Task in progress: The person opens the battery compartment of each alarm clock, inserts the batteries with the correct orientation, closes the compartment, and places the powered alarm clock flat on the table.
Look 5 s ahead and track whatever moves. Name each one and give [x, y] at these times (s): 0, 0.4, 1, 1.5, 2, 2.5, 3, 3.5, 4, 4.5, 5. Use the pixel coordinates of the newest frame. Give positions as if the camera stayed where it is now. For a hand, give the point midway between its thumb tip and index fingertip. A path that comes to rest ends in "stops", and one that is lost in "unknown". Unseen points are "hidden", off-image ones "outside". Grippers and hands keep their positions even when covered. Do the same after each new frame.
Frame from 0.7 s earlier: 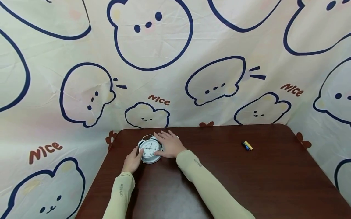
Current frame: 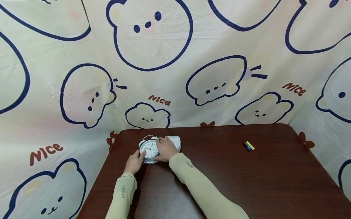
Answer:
white twin-bell alarm clock: [150, 150] [149, 150] [149, 149] [150, 143] [163, 140] [182, 142] [197, 146] [202, 147] [201, 148] [197, 148] [200, 149]
left hand: [140, 151] [139, 150] [140, 149] [142, 144] [154, 142] [173, 143] [187, 146] [192, 147] [190, 148] stops
right hand: [151, 150] [150, 151] [151, 149] [152, 143] [164, 141] [184, 143] [199, 148] [204, 150] [203, 150] [206, 143] [206, 146]

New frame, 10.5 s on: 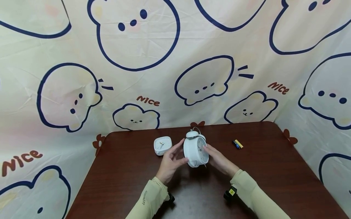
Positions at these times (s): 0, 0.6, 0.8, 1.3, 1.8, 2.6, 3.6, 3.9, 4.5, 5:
white twin-bell alarm clock: [196, 150] [197, 151] [197, 151] [197, 151] [196, 151] [194, 154] [189, 154] [188, 154] [189, 153] [191, 155]
right hand: [199, 144] [200, 144] [200, 144] [199, 144] [198, 148] [197, 151] [193, 150] [193, 151] [193, 150] [195, 149]

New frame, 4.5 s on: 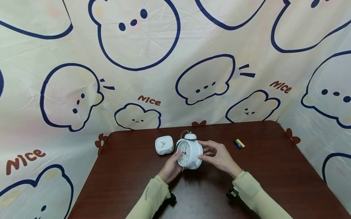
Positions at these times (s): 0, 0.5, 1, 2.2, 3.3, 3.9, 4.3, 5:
left hand: [182, 149] [183, 149] [176, 144] [181, 145] [181, 145] [182, 147] [180, 148] [191, 152]
right hand: [194, 150] [196, 148] [200, 146] [203, 147] [202, 147] [202, 147] [203, 146] [199, 147]

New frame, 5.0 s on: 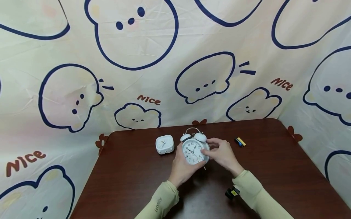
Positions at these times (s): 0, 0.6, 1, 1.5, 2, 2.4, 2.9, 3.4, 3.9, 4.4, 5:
left hand: [191, 151] [185, 150] [186, 151] [186, 152] [186, 149] [189, 150] [185, 149] [182, 150] [181, 152] [184, 152] [185, 150]
right hand: [199, 146] [197, 147] [194, 150] [192, 150] [196, 149] [194, 150] [192, 151] [198, 150] [199, 151] [202, 152] [202, 152]

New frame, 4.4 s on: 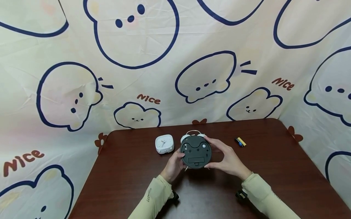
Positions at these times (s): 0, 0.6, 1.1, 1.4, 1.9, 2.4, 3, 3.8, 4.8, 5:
black battery compartment cover: [196, 160] [197, 159] [196, 160] [197, 162] [198, 161] [196, 159] [197, 158] [199, 159] [208, 149] [209, 148]
right hand: [202, 152] [203, 152] [198, 165] [198, 167] [199, 166] [198, 162] [196, 162] [197, 159] [205, 144] [206, 144]

